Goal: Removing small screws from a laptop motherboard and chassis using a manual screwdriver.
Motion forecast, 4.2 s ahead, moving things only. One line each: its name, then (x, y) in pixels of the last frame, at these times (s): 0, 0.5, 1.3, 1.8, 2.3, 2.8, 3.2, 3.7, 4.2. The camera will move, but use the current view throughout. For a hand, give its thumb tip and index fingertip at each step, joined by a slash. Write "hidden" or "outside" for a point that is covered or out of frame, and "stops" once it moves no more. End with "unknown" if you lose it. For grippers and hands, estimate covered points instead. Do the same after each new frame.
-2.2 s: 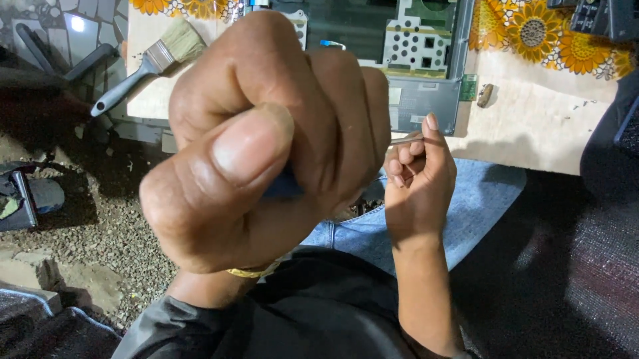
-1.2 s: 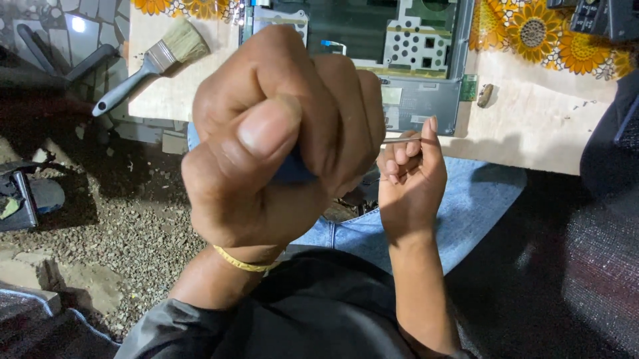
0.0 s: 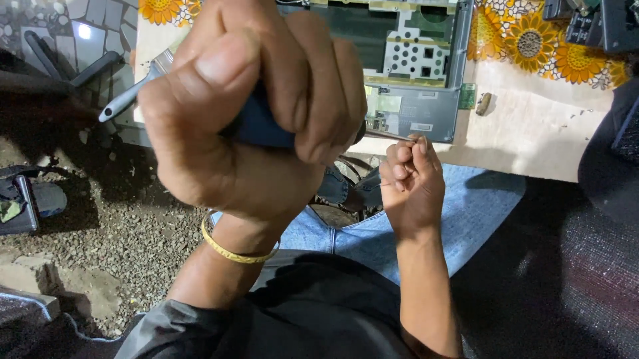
blue-handled screwdriver: (295, 122) (294, 124) (349, 80) (354, 65) (353, 62) (357, 68) (359, 76) (357, 72) (377, 94)
left hand: (251, 57)/(277, 104) (256, 68)/(285, 121) (356, 9)/(363, 66) outside/(364, 49) outside/(363, 47) (358, 3)/(369, 55) (359, 14)/(371, 64) (359, 10)/(370, 62) (408, 44)/(414, 66)
right hand: (419, 145)/(415, 142) (409, 150)/(401, 149) (431, 146)/(415, 145) (436, 143)/(421, 146) (433, 144)/(420, 146) (434, 142)/(420, 145) (433, 142)/(421, 144) (434, 142)/(421, 144) (429, 136)/(417, 134)

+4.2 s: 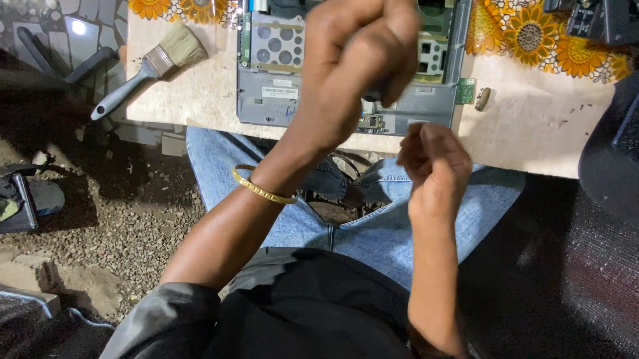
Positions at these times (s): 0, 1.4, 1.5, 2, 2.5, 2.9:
blue-handled screwdriver: (373, 90) (398, 84) (405, 95) (417, 93) (413, 79) (414, 68)
left hand: (404, 38)/(410, 60) (418, 91)/(441, 31) (427, 94)/(455, 49) (439, 85)/(468, 30) (455, 76)/(474, 12) (437, 80)/(470, 4)
right hand: (426, 133)/(413, 131) (389, 108)/(397, 67) (387, 97)/(408, 60) (407, 118)/(411, 63) (394, 68)/(410, 45) (416, 46)/(420, 17)

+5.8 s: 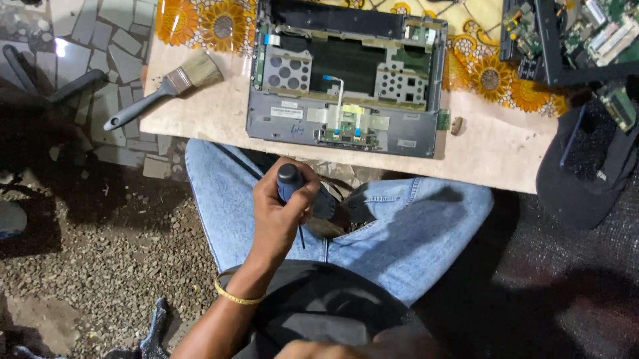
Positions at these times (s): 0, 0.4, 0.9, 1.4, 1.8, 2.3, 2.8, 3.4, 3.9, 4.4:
blue-handled screwdriver: (291, 187) (292, 190) (271, 241) (273, 232) (275, 231) (275, 231) (276, 231) (280, 232) (243, 217) (243, 310)
small brownish magnet piece: (457, 126) (457, 126) (457, 126) (460, 133) (465, 135) hidden hidden (474, 138) (469, 139) (469, 139)
left hand: (315, 184)/(314, 184) (313, 195)/(314, 188) (292, 244)/(287, 226) (293, 237)/(290, 223) (294, 237)/(293, 224) (294, 238)/(292, 225) (294, 236)/(292, 224) (299, 238)/(297, 225) (283, 224)/(282, 212) (180, 292)/(201, 260)

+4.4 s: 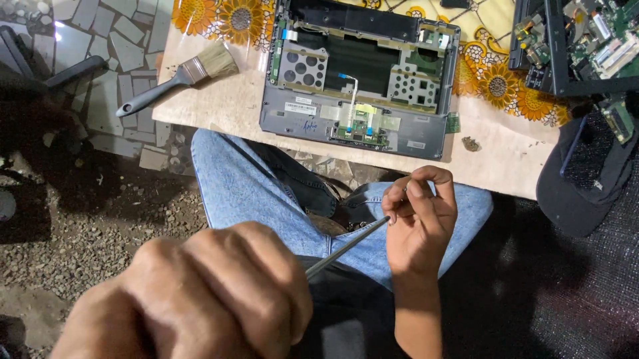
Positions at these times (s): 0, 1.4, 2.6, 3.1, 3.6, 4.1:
blue-handled screwdriver: (265, 297) (229, 242) (210, 245) (193, 247) (199, 245) (215, 236)
small brownish magnet piece: (470, 144) hidden hidden (474, 129) (470, 127) (474, 131)
left hand: (204, 277)/(222, 246) (109, 310)/(234, 278) (86, 314)/(217, 278) (60, 325)/(211, 284) (73, 319)/(214, 278) (106, 290)/(227, 254)
right hand: (411, 186)/(418, 176) (464, 144)/(473, 137) (471, 136)/(476, 138) (475, 133)/(480, 135) (471, 134)/(477, 131) (469, 146)/(485, 134)

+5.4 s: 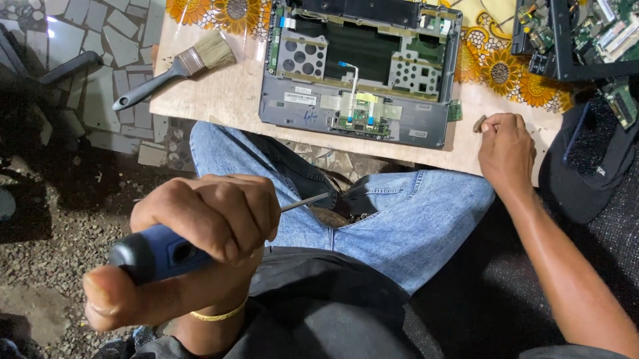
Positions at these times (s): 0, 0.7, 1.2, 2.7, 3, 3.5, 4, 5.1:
blue-handled screwdriver: (208, 236) (206, 239) (204, 237) (254, 215) (241, 246) (259, 281) (282, 288) (309, 297)
left hand: (94, 292)/(222, 256) (97, 289)/(221, 256) (96, 285)/(220, 254) (177, 244)/(260, 236) (123, 319)/(256, 279) outside (265, 331)/(259, 351) (262, 326)/(304, 341)
right hand: (490, 128)/(490, 130) (474, 140)/(481, 127) (475, 134)/(480, 123) (434, 138)/(436, 126) (427, 142)/(424, 129) (437, 159)/(427, 157) (426, 167)/(424, 172) (408, 168)/(408, 169)

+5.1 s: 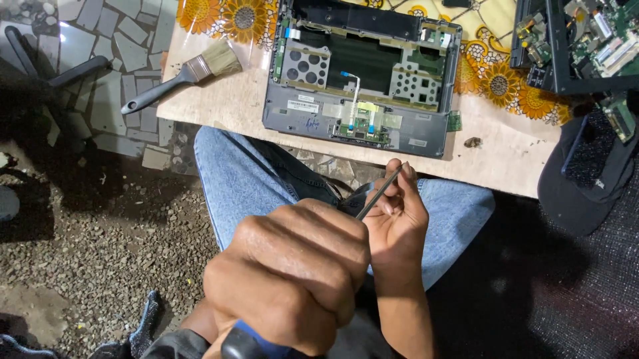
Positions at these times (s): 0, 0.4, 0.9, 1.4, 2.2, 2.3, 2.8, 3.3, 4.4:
blue-handled screwdriver: (303, 281) (299, 278) (310, 284) (300, 282) (284, 203) (289, 140) (326, 45) (332, 47) (361, 42)
left hand: (256, 297)/(298, 327) (276, 330)/(310, 348) (271, 310)/(309, 329) (288, 176)/(312, 225) (258, 258)/(299, 247) (261, 171)/(304, 166) (312, 9)/(341, 40) (318, 12)/(346, 43) (351, 9)/(371, 1)
right hand: (408, 172)/(408, 173) (406, 175)/(407, 167) (403, 172)/(406, 175) (406, 171)/(400, 166) (385, 184)/(374, 182) (381, 188)/(371, 189) (370, 211)/(364, 215) (370, 211)/(365, 215) (371, 96)/(375, 47)

